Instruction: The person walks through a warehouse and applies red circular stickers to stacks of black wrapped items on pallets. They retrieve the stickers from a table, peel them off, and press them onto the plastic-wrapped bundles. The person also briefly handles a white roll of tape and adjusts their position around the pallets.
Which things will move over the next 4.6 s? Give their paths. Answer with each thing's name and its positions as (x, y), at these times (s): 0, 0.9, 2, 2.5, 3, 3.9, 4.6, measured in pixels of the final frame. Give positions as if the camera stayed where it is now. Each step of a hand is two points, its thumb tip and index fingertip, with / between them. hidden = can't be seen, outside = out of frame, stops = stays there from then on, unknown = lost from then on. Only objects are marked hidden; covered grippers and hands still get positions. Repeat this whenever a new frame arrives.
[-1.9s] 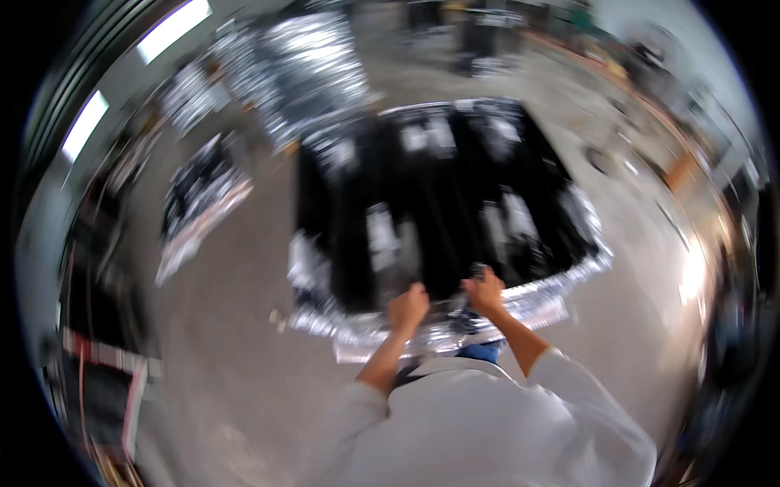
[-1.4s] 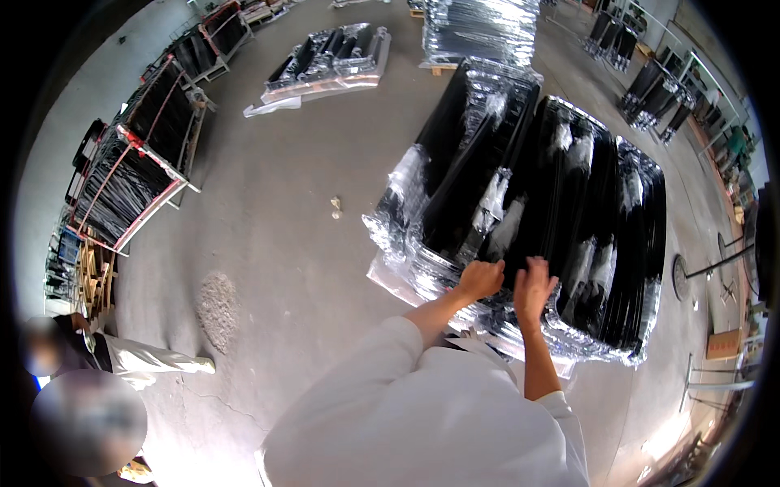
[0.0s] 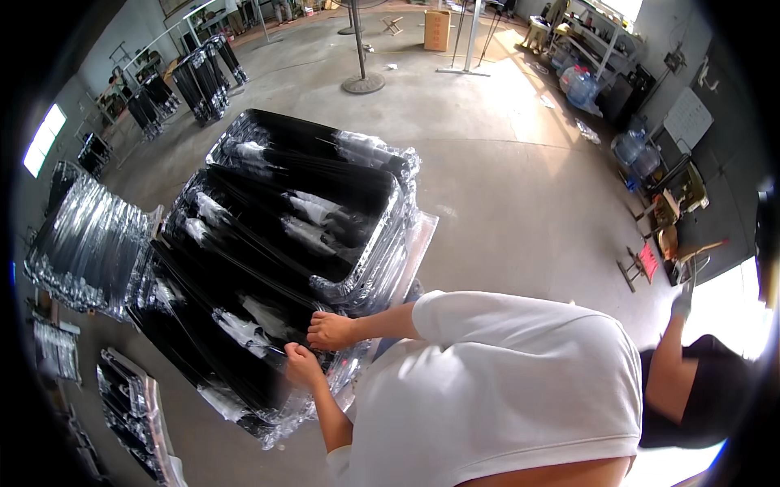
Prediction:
left hand: (294, 346)/(296, 347) (314, 291)/(297, 282) (344, 259)/(323, 250) (349, 255)/(346, 275) (346, 241)/(337, 244) (350, 249)/(320, 239) (357, 250)/(352, 252)
right hand: (313, 348)/(318, 342) (351, 229)/(345, 205) (368, 211)/(372, 211) (347, 209)/(339, 193) (365, 234)/(378, 234) (358, 238)/(367, 238) (358, 234)/(335, 211)

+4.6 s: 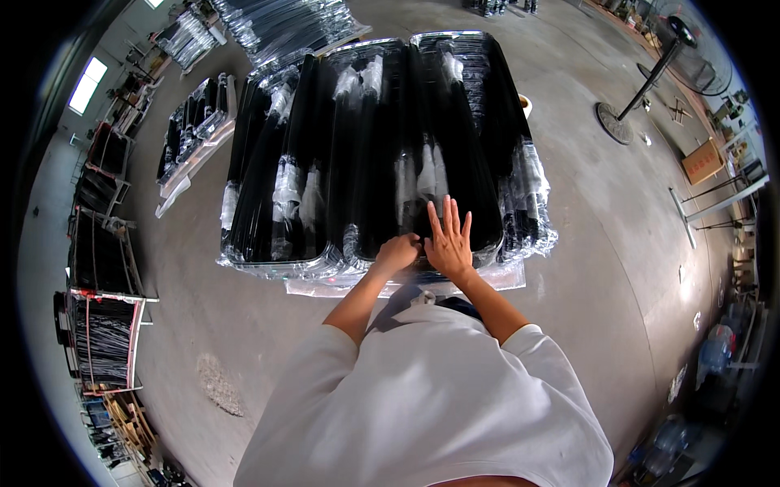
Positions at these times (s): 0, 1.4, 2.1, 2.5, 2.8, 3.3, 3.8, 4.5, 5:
left hand: (418, 245)/(417, 239) (409, 238)/(405, 238) (411, 238)/(407, 237) (408, 237)/(405, 235) (410, 234)/(410, 233) (414, 235)/(419, 233) (425, 231)/(428, 230) (652, 348)/(652, 351) (692, 336)/(689, 336)
right hand: (428, 240)/(432, 204) (415, 233)/(425, 204) (416, 241)/(421, 240) (418, 242)/(423, 240) (424, 237)/(429, 240) (431, 262)/(436, 246) (438, 274)/(434, 252) (633, 335)/(631, 328) (690, 334)/(688, 328)

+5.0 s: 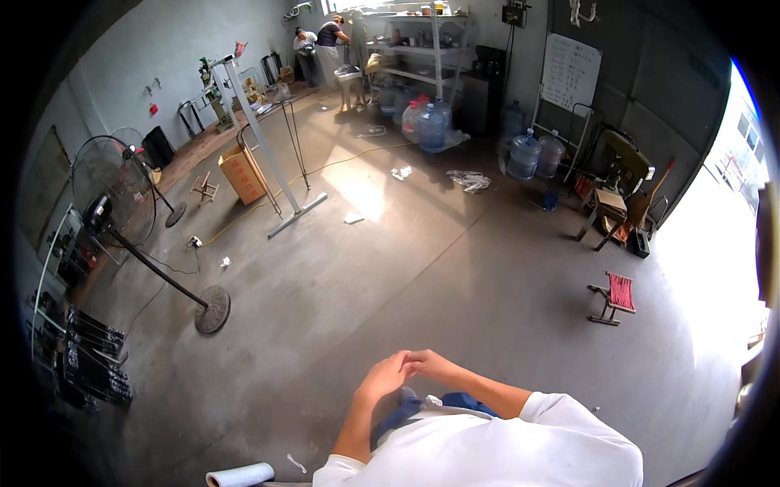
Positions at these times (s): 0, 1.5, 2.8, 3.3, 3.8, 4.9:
white roll of round stickers: hidden hidden (402, 44) (402, 44) (404, 43) (316, 50)
left hand: (410, 363)/(410, 355) (387, 102)/(389, 102) (369, 67)/(370, 68) (371, 63)/(373, 64) (371, 58)/(372, 59) (317, 56)/(315, 53)
right hand: (407, 366)/(398, 367) (387, 107)/(385, 108) (387, 57)/(385, 59) (402, 51)/(406, 49) (407, 48)/(410, 46) (318, 54)/(318, 57)

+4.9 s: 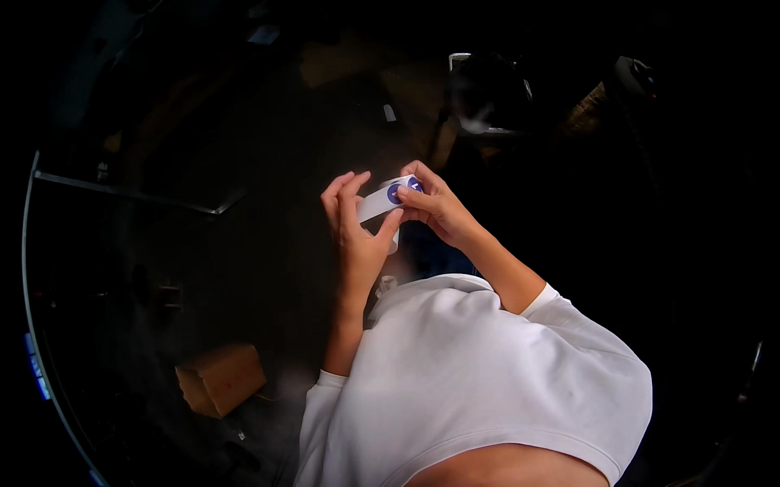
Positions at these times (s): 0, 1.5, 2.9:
white roll of round stickers: (391, 197) outside outside
left hand: (390, 207)/(374, 179) outside outside
right hand: (400, 186)/(399, 183) outside outside

